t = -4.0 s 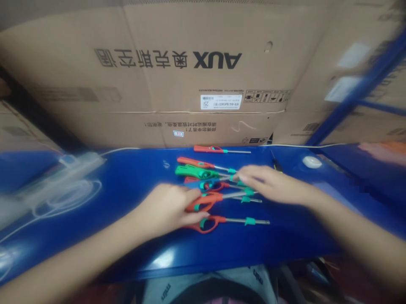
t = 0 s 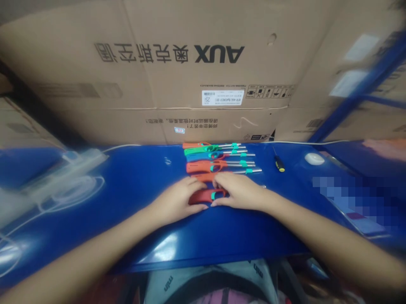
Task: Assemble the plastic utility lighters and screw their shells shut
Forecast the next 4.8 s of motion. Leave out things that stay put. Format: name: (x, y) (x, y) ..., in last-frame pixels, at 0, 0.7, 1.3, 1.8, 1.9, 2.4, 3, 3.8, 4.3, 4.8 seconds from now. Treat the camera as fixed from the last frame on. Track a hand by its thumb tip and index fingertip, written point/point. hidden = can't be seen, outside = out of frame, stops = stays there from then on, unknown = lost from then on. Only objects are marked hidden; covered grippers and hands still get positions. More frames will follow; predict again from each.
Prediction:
red utility lighter: (211, 196) (211, 194) (212, 194) (211, 185) (211, 186) (208, 188) (207, 187) (210, 189) (204, 191) (205, 187)
metal nozzle tube with green collar: hidden hidden hidden hidden hidden hidden hidden (244, 165) (221, 205) (224, 192)
left hand: (205, 206)/(209, 190) (206, 199)/(207, 193) (207, 199)/(207, 192) (207, 191)/(209, 184) (206, 189)/(208, 182) (194, 176)/(194, 170) (205, 193)/(202, 188) (186, 171)/(180, 171) (217, 199)/(213, 195) (204, 195)/(208, 182)
right hand: (212, 205)/(218, 191) (218, 201)/(221, 189) (217, 200)/(219, 190) (225, 186)/(226, 186) (225, 185)/(225, 185) (226, 183)/(228, 185) (227, 180)/(225, 182) (241, 166)/(239, 171) (213, 206)/(216, 193) (227, 193)/(225, 191)

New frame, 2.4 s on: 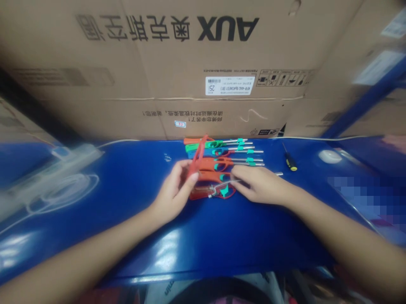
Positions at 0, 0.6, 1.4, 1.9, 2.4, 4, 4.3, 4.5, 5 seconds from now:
metal nozzle tube with green collar: hidden hidden (259, 166) (230, 214) (232, 195) (303, 162) stops
left hand: (197, 177)/(197, 170) (209, 195)/(205, 189) (187, 171)/(181, 171) (224, 204)/(218, 198) (208, 197)/(212, 182) (198, 200)/(206, 185) (199, 200)/(207, 185) (198, 199)/(206, 184) (198, 199)/(211, 181)
right hand: (233, 184)/(235, 186) (235, 182)/(232, 184) (253, 166)/(251, 172) (219, 211)/(223, 197) (234, 196)/(232, 193) (287, 150)/(292, 148) (285, 146)/(291, 143) (288, 145)/(298, 141) (278, 155)/(282, 154)

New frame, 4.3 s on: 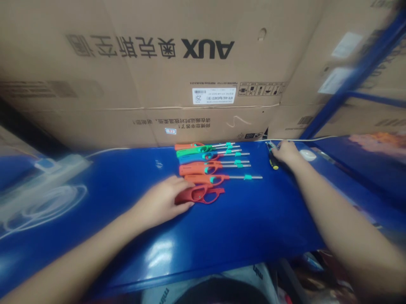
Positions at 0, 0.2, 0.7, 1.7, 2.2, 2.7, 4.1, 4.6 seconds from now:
red utility lighter: (200, 194) (201, 195) (201, 194) (198, 196) (198, 198) (200, 195) (139, 192) (134, 154)
left hand: (190, 203)/(198, 188) (190, 202)/(197, 187) (190, 202)/(201, 184) (185, 201)/(189, 195) (192, 208)/(194, 195) (194, 203)/(193, 196) (114, 199)/(124, 193) (121, 163)/(125, 158)
right hand: (268, 148)/(274, 145) (271, 147)/(280, 143) (263, 157)/(266, 156) (227, 195)/(227, 196) (226, 196)/(226, 196) (222, 196)/(229, 193) (223, 187)/(216, 180) (223, 187)/(219, 182)

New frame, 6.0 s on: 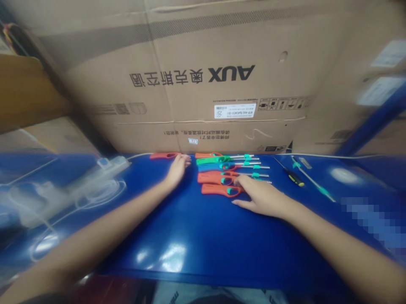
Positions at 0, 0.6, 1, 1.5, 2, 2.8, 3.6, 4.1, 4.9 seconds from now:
orange utility lighter: (222, 190) (228, 201) (228, 204) (230, 207) (230, 207) (228, 206) (228, 208) (229, 202) (222, 191)
right hand: (236, 200)/(236, 188) (235, 211)/(242, 197) (234, 215)/(241, 200) (237, 217)/(243, 205) (237, 218)/(244, 206) (233, 216)/(240, 206) (234, 218)/(240, 207) (236, 214)/(238, 200) (235, 192)/(236, 197)

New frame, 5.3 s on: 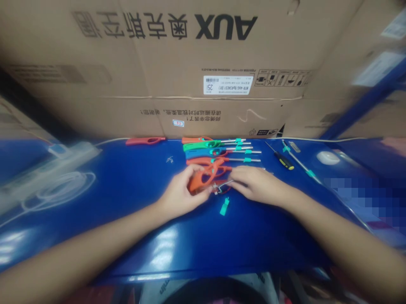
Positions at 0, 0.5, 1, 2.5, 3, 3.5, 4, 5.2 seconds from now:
orange utility lighter: (207, 180) (209, 185) (207, 184) (207, 185) (203, 184) (205, 184) (208, 183) (203, 190)
metal nozzle tube with green collar: (230, 181) (231, 177) (237, 176) (230, 200) (275, 163) (298, 167) stops
left hand: (211, 189)/(206, 174) (213, 191)/(212, 187) (193, 180)/(194, 182) (207, 193)/(207, 188) (195, 192)/(195, 185) (198, 190)/(203, 179) (203, 191)/(210, 179) (194, 192)/(198, 187)
right hand: (229, 183)/(231, 188) (232, 181)/(234, 187) (239, 174)/(245, 185) (222, 205)/(225, 207) (257, 137)/(259, 140) (281, 147)/(280, 143) (284, 145)/(279, 135) (238, 171)/(237, 173)

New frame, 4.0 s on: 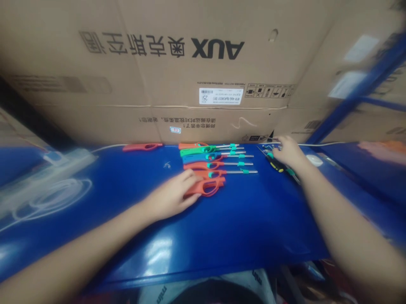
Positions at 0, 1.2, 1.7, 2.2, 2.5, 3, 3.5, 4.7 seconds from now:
orange utility lighter: (205, 186) (200, 193) (176, 192) (154, 164) (143, 152) (140, 153) stops
orange utility lighter: (207, 174) (207, 175) (209, 178) (211, 182) (212, 183) (210, 196) (208, 197) (212, 198)
left hand: (200, 194)/(206, 182) (191, 196)/(195, 191) (159, 196)/(169, 192) unknown
right hand: (273, 149)/(269, 140) (232, 175)/(232, 176) (236, 176)/(236, 177) (226, 191)/(227, 183) (224, 187)/(226, 179) (223, 201)/(222, 194) (211, 206)/(219, 194) (214, 205)/(222, 198)

